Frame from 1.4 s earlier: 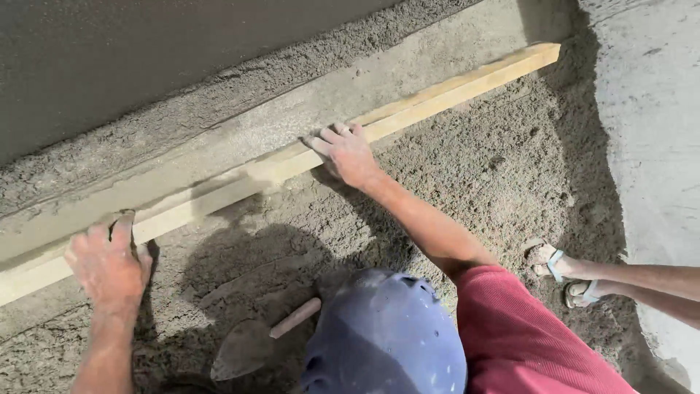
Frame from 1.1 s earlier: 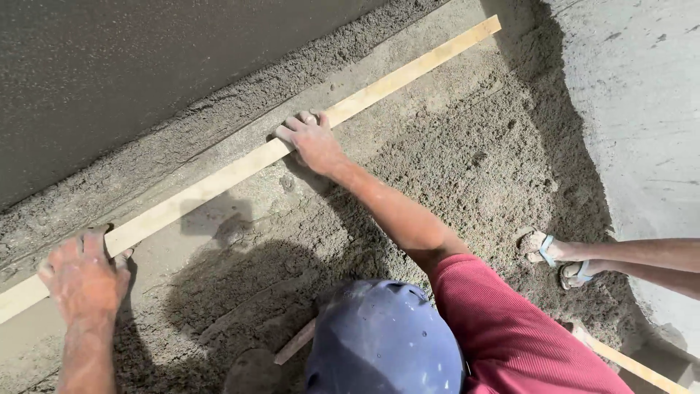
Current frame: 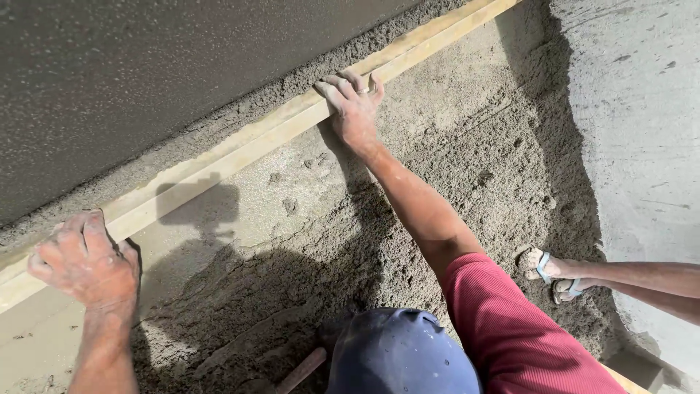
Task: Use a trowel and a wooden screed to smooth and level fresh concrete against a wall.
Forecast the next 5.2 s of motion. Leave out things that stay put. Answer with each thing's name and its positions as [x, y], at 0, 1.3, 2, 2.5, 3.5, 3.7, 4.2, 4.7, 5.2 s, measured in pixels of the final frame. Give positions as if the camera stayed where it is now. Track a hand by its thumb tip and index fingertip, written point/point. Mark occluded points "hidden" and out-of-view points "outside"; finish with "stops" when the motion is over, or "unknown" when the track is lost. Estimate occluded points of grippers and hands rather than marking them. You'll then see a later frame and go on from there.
long wooden screed board: [257, 142] [296, 78] [286, 124] [279, 222] [152, 262] [131, 260] [120, 238] [193, 173] [99, 227]
left hand: [111, 250]/[100, 232] [180, 161]/[170, 132] [184, 220]/[163, 187] [171, 318]/[138, 296] outside outside outside [15, 318]/outside outside
right hand: [329, 101]/[317, 84] [372, 35]/[365, 29] [359, 91]/[353, 82] [350, 176]/[345, 169] [268, 185]/[238, 181] [238, 191]/[210, 190] [238, 160]/[221, 160] [314, 104]/[292, 105] [231, 157]/[198, 154]

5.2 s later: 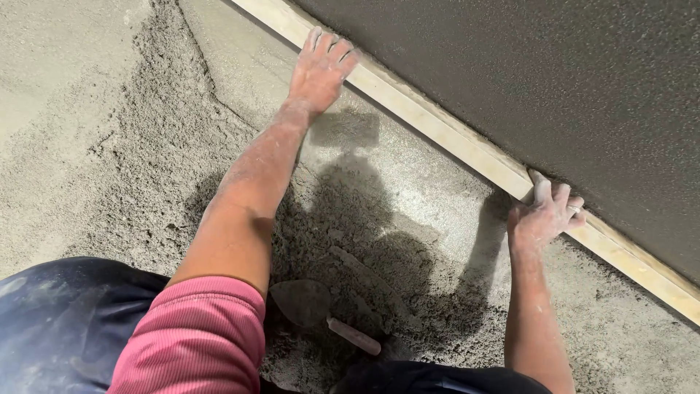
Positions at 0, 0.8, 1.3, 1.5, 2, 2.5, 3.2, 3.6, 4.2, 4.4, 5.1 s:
long wooden screed board: [454, 137] [601, 235] [600, 244] [596, 242] [556, 243] [491, 266] [568, 239] [612, 240] [625, 250] [625, 252] [581, 254]
left hand: [328, 71]/[354, 59] [474, 173]/[491, 163] [495, 179]/[509, 169] [487, 183]/[506, 169] [462, 198]/[478, 182] [380, 205]/[396, 194] [422, 168]/[451, 147] [467, 178]/[502, 161] [497, 191]/[531, 177] [505, 191]/[539, 179] [478, 203]/[503, 190]
right hand: [537, 202]/[529, 178] [681, 288]/[682, 269] [682, 296]/[674, 285] [675, 293]/[664, 284] [631, 294]/[632, 284] [553, 318]/[550, 311] [638, 303]/[657, 283] [678, 301]/[697, 282] outside outside [652, 310]/[657, 304]

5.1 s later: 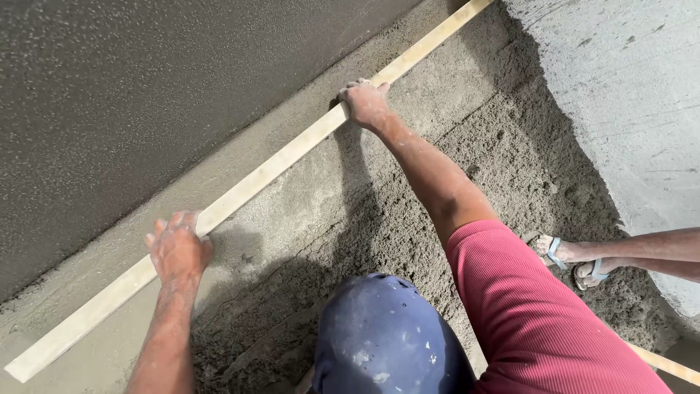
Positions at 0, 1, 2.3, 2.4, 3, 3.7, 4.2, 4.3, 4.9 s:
long wooden screed board: [282, 160] [268, 230] [126, 281] [131, 281] [150, 292] [244, 328] [156, 286] [154, 282] [166, 248]
left hand: [204, 243]/[196, 217] [160, 327]/[160, 303] outside outside outside/[6, 390] outside outside/[26, 378] outside/[22, 369] [69, 360]/[58, 352]
right hand: [347, 114]/[344, 107] [347, 164]/[334, 165] [215, 213]/[213, 215] [217, 211]/[217, 217] [218, 248]/[207, 239] [304, 294]/[295, 280] [257, 219]/[240, 215] [253, 209]/[241, 209] [256, 193]/[226, 187]

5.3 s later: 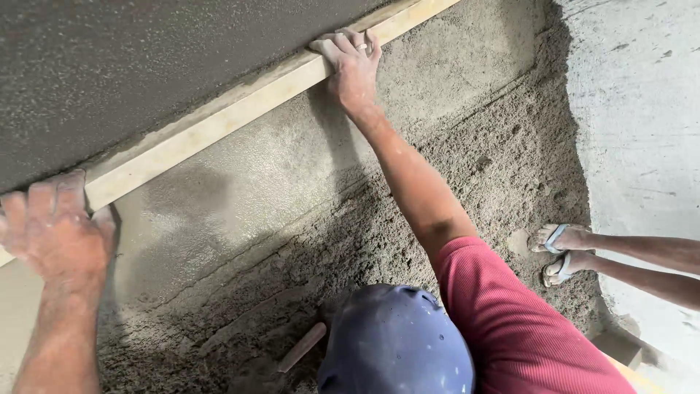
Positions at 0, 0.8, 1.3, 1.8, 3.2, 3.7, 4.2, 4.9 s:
long wooden screed board: [224, 118] [293, 82] [285, 114] [295, 215] [378, 176] [377, 172] [376, 175] [346, 199]
handful of gray concrete mix: hidden hidden hidden hidden [689, 143] [460, 41] outside hidden
left hand: [98, 213]/[75, 194] [170, 162]/[167, 136] [183, 207]/[160, 176] [142, 339]/[132, 303] [356, 210]/[339, 185] [344, 209]/[330, 186] [347, 211]/[333, 189] [303, 248]/[286, 220]
right hand: [331, 64]/[311, 44] [383, 32]/[369, 28] [370, 69]/[360, 57] [347, 192]/[339, 173] [670, 146]/[680, 135] [473, 17]/[473, 10] [528, 38]/[535, 26] [380, 182]/[367, 168]

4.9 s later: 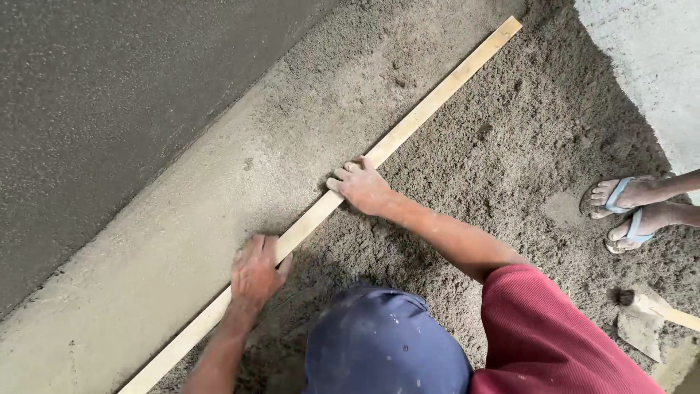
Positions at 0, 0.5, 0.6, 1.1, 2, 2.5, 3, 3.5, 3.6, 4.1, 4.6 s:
long wooden screed board: [317, 213] [262, 175] [240, 153] [218, 147] [268, 101] [275, 116] [278, 139] [299, 215] [303, 225] [254, 156] [242, 121]
left hand: [287, 261]/[271, 240] [186, 279]/[160, 268] [171, 262]/[142, 246] [158, 239]/[126, 218] [223, 169]/[198, 150] [219, 183]/[197, 162] [227, 213]/[209, 198] [230, 298]/[213, 276] [232, 312]/[214, 289] [191, 252]/[165, 230] [182, 212]/[155, 188]
right hand: [344, 193]/[330, 183] [313, 134]/[293, 123] [298, 107]/[275, 97] [285, 92]/[258, 81] [334, 40]/[324, 29] [338, 66]/[329, 54] [331, 89]/[325, 79] [341, 182]/[332, 170] [343, 193]/[334, 181] [310, 110]/[290, 101] [298, 70]/[285, 58]

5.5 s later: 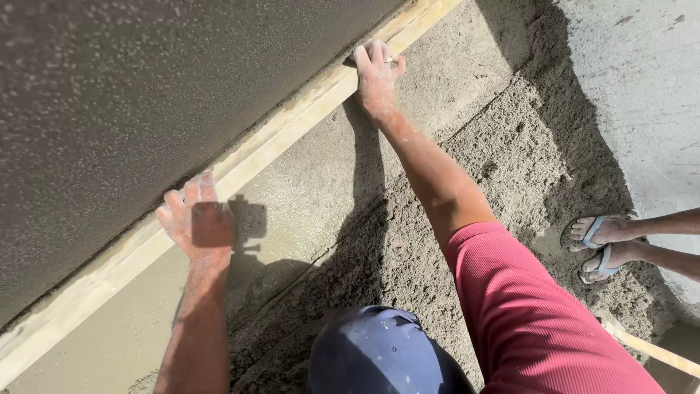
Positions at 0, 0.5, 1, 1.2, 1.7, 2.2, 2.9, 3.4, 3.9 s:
long wooden screed board: [290, 123] [275, 164] [282, 129] [299, 122] [303, 134] [309, 183] [299, 239] [157, 247] [125, 254]
left hand: [219, 200]/[205, 174] [198, 261]/[182, 229] [207, 211]/[193, 181] [216, 194]/[212, 166] [228, 216]/[220, 187] [244, 257]/[234, 246] [220, 316]/[215, 292] [59, 345]/[43, 319] [35, 343]/[19, 320]
right hand: [362, 70]/[357, 60] [339, 111]/[332, 105] [354, 70]/[345, 63] [370, 58]/[362, 52] [368, 78]/[361, 73] [369, 133]/[362, 129] [372, 180]/[372, 181] [248, 170]/[240, 169] [229, 187]/[218, 181]

